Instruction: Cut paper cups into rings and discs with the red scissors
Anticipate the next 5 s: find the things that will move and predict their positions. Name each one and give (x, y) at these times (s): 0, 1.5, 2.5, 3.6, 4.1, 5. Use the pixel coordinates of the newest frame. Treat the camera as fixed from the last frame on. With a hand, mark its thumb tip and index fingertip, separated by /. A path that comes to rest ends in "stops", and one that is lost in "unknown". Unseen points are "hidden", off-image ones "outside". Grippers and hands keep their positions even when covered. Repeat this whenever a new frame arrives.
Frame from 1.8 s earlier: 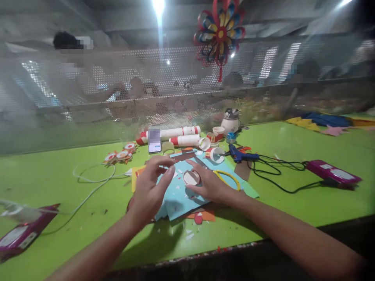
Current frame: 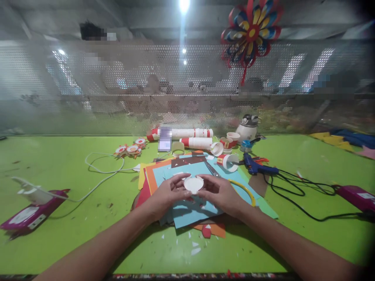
white paper disc with red center: (194, 184) (198, 193) (196, 186) stops
left hand: (192, 194)/(192, 175) (198, 205)/(196, 184) (191, 187)/(192, 189) (190, 186)/(192, 190) (190, 186)/(192, 180) (195, 195)/(191, 180)
right hand: (197, 193)/(194, 179) (201, 188)/(197, 182) (204, 183)/(198, 178) (203, 186)/(199, 180) (202, 186)/(198, 181) (200, 187)/(196, 183)

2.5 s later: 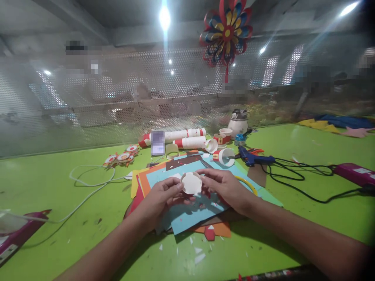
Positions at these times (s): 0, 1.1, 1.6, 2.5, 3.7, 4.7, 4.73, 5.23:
white paper disc with red center: (192, 183) (192, 184) (190, 186) (190, 186) (190, 181) (161, 170) (158, 169) (121, 181)
left hand: (186, 185)/(188, 187) (185, 184)/(188, 189) (185, 184)/(186, 178) (192, 194)/(186, 179) (184, 181)/(188, 187) (159, 173)/(159, 173) (157, 172)/(157, 173) (118, 183)/(116, 182)
right hand: (199, 178)/(193, 175) (198, 182)/(194, 177) (198, 182)/(194, 179) (196, 183)/(192, 181) (196, 183)/(195, 188) (210, 161)/(209, 164) (213, 158)/(211, 161) (228, 149)/(227, 151)

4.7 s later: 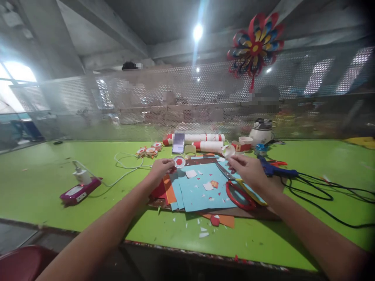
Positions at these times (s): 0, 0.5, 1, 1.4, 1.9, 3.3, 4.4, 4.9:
white paper disc with red center: (179, 162) (150, 166) (149, 171) stops
cut red and white paper cup: (240, 163) (241, 164) (238, 162) (233, 160) (214, 153) (195, 135) (189, 143) (195, 144)
left hand: (178, 164)/(178, 165) (149, 167)/(147, 167) (145, 173)/(145, 171) (146, 173)/(145, 173) (144, 170)/(140, 171) (145, 166)/(144, 164) (192, 149)/(189, 137) (192, 148)/(192, 138)
right hand: (228, 159)/(226, 162) (245, 155)/(245, 158) (234, 163)/(238, 170) (236, 162)/(238, 159) (218, 152)/(219, 149) (196, 137)/(197, 135) (194, 145)/(193, 146) (196, 147)/(198, 147)

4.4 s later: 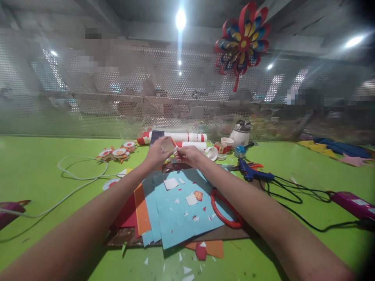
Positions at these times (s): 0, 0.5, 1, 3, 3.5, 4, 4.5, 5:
cut red and white paper cup: (169, 145) (176, 145) (173, 148) (172, 149) (171, 148) (172, 148) (179, 147) hidden
left hand: (173, 152)/(169, 137) (173, 150)/(173, 138) (165, 152)/(170, 144) (164, 154)/(164, 156) (164, 153)/(163, 155) (169, 158)/(171, 144) (173, 159)/(171, 145) (175, 156)/(173, 143)

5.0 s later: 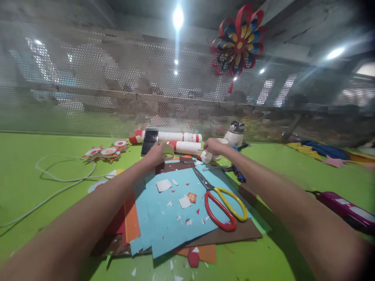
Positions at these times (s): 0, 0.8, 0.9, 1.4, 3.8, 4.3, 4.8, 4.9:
trimmed red and white paper cup: (207, 156) (212, 155) (213, 166) (213, 174) stops
left hand: (168, 156)/(167, 142) (174, 165)/(176, 156) (175, 168)/(177, 159) (167, 178)/(176, 171) (169, 185)/(172, 183) (189, 156)/(193, 147) (196, 153)/(196, 148) (195, 153)/(196, 147)
right hand: (202, 147)/(202, 144) (215, 159)/(215, 158) (216, 166)/(215, 165) (203, 147)/(204, 146) (195, 141)/(195, 142) (192, 146)/(193, 146) unknown

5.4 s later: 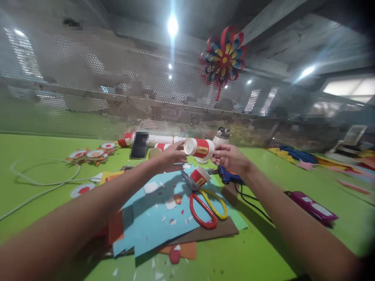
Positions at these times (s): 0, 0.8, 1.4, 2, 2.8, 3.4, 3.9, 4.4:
whole red and white paper cup: (200, 148) (164, 171) (165, 183) (178, 188) (178, 181) (171, 179) (154, 165) (129, 156)
right hand: (212, 154)/(212, 151) (188, 176)/(184, 173) (174, 201)/(169, 170) (190, 182)/(180, 175) unknown

